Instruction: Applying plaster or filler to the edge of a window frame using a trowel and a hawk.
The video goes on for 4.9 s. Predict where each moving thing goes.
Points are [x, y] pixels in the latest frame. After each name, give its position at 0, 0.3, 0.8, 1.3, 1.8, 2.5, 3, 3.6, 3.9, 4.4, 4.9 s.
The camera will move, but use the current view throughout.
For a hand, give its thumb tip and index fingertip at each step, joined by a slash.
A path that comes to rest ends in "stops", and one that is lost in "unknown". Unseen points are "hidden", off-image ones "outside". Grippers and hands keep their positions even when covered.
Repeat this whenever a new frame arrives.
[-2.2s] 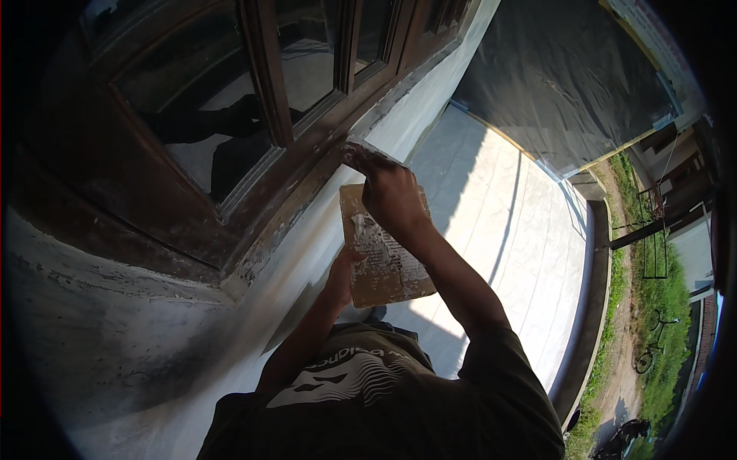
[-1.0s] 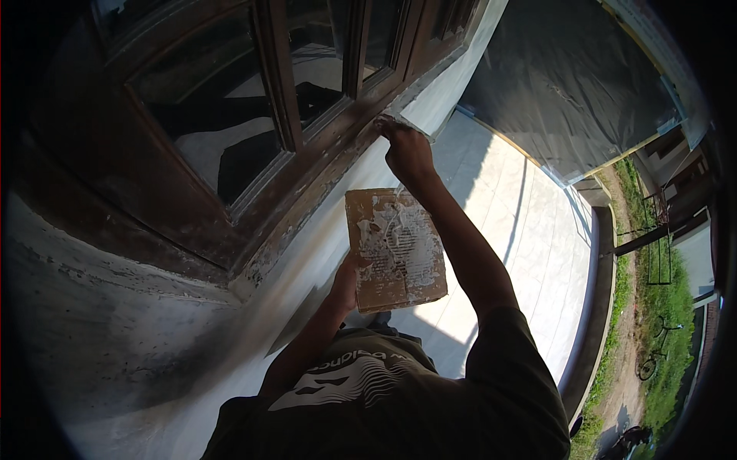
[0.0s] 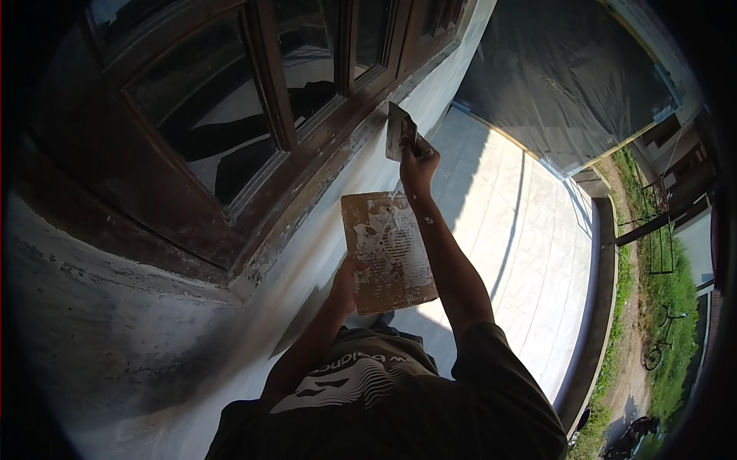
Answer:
plaster-smeared cardboard hawk: [389, 252] [390, 254] [390, 258] [394, 263] [400, 264] [396, 246] [381, 240] stops
red-handled metal scraper: [404, 133] [385, 158] [452, 251] [448, 270] [438, 257] [427, 248] [422, 212] [376, 129] [376, 138] [387, 114] [359, 133]
left hand: [364, 263]/[377, 249] [365, 264]/[378, 250] [364, 272]/[376, 253] [366, 284]/[373, 262] [369, 289]/[374, 267] [365, 265]/[371, 246] [349, 256]/[360, 239] stops
right hand: [406, 142]/[403, 138] [392, 169]/[389, 165] [468, 258]/[460, 238] [463, 272]/[458, 260] [452, 253]/[451, 245] [443, 248]/[435, 237] [433, 223]/[429, 203] [395, 139]/[384, 127] [390, 153]/[373, 141] [405, 127]/[382, 112] [373, 151]/[353, 139]

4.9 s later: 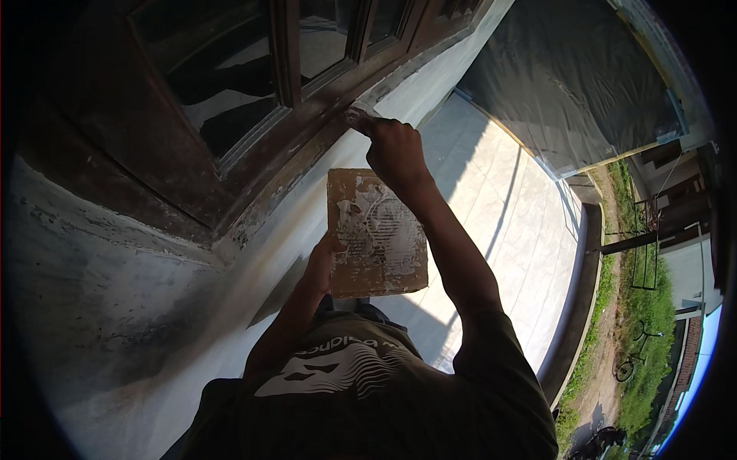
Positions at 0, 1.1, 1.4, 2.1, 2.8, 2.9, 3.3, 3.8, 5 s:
red-handled metal scraper: [366, 117] [388, 102] [384, 115] [391, 101] [404, 86] [400, 92] [387, 105] [408, 86] [386, 102]
right hand: [380, 138]/[358, 123] [393, 117]/[377, 102] [381, 133]/[362, 116] [386, 119]/[371, 107] [413, 104]/[394, 86] [406, 109]/[385, 95] [390, 123]/[368, 113] [416, 105]/[395, 82] [385, 120]/[370, 108]

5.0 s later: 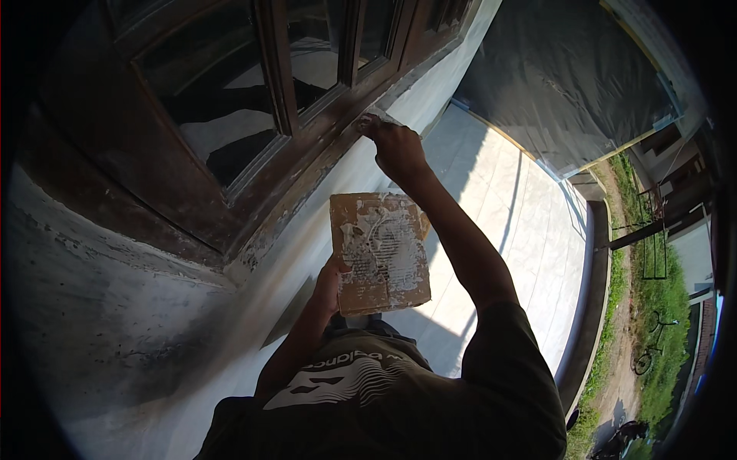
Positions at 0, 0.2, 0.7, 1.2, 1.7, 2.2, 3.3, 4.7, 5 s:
plaster-smeared cardboard hawk: [380, 253] [380, 252] [381, 252] [378, 252] [382, 253] [387, 255] [414, 305] [369, 323] [364, 311]
red-handled metal scraper: [381, 121] [377, 141] [390, 109] [368, 130] [389, 124] [387, 186] [469, 321] [408, 332] [405, 311]
left hand: [347, 266]/[357, 250] [347, 265]/[360, 247] [347, 266]/[357, 249] [345, 266]/[356, 249] [347, 267]/[356, 249] [353, 268]/[361, 248] [388, 331]/[393, 302] [343, 338]/[354, 314] [335, 327]/[346, 300]
right hand: [382, 138]/[366, 128] [375, 165]/[355, 143] [399, 126]/[381, 115] [385, 154]/[360, 131] [382, 143]/[364, 131] [405, 199]/[396, 183] [484, 325]/[479, 312] [425, 343]/[416, 325] [421, 327]/[415, 307]

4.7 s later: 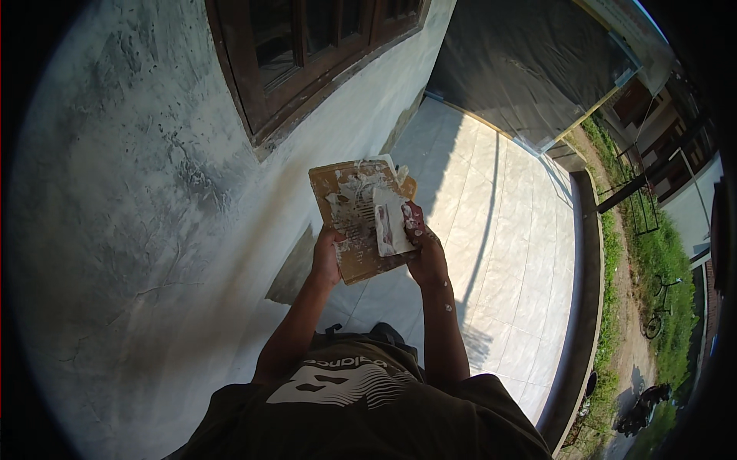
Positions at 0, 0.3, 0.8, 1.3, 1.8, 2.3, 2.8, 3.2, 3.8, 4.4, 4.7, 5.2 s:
plaster-smeared cardboard hawk: [363, 220] [357, 209] [363, 181] [366, 178] [369, 180] [369, 183] [370, 187] stops
red-handled metal scraper: [397, 223] [392, 203] [388, 105] [357, 90] [358, 83] [346, 93] [348, 84] [339, 91] [333, 101] [343, 94] [346, 98] [356, 76]
left hand: [340, 234]/[349, 216] [333, 223]/[342, 204] [334, 196]/[338, 183] [338, 192]/[345, 183] [340, 196]/[348, 185] [340, 198]/[347, 186] [339, 203]/[345, 192] [339, 204]/[345, 193] [338, 200]/[345, 188] [340, 204]/[341, 200] stops
right hand: [413, 230]/[404, 218] [407, 214]/[399, 201] [396, 115]/[395, 105] [365, 99]/[350, 88] [371, 90]/[352, 85] [355, 104]/[350, 102] [366, 92]/[349, 85] [350, 100]/[338, 96] [341, 111]/[331, 106] [343, 103]/[336, 100] [338, 112]/[336, 110] [369, 90]/[352, 77]

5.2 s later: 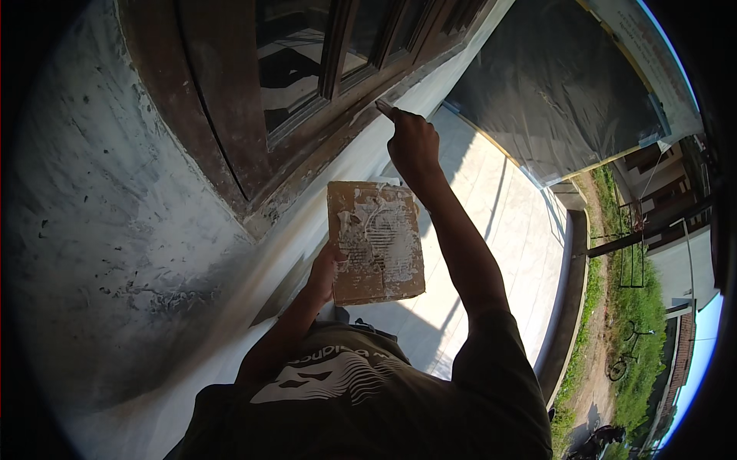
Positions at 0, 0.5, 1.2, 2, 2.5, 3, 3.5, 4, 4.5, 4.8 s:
red-handled metal scraper: [389, 109] [372, 130] [363, 137] [379, 128] [365, 152] [388, 136] [378, 147] [376, 141] [380, 157] [389, 124]
right hand: [403, 134]/[384, 109] [370, 142]/[356, 134] [352, 157]/[350, 157] [382, 145]/[365, 130] [374, 173]/[359, 147] [401, 139]/[395, 133] [387, 154]/[385, 148] [390, 148]/[387, 144] [393, 165]/[391, 157] [399, 138]/[397, 124]

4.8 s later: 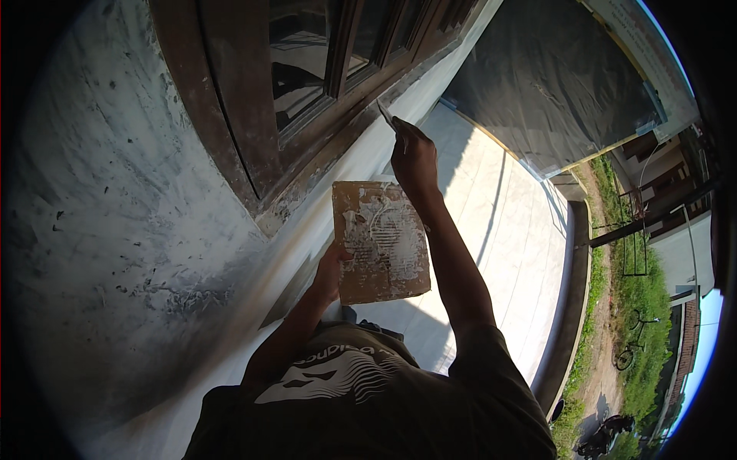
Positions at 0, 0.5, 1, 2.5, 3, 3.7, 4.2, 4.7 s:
plaster-smeared cardboard hawk: [381, 243] [381, 243] [381, 244] [380, 243] [388, 255] [385, 261] [387, 256] [385, 250]
red-handled metal scraper: [390, 120] [375, 138] [384, 124] [430, 239] [408, 232] [391, 242] [423, 247] [408, 261]
right hand: [401, 133]/[399, 120] [375, 154]/[357, 133] [398, 146]/[380, 122] [446, 239]/[444, 222] [421, 229]/[419, 213] [404, 236]/[401, 218] [434, 243]/[433, 228] [422, 258]/[420, 243]

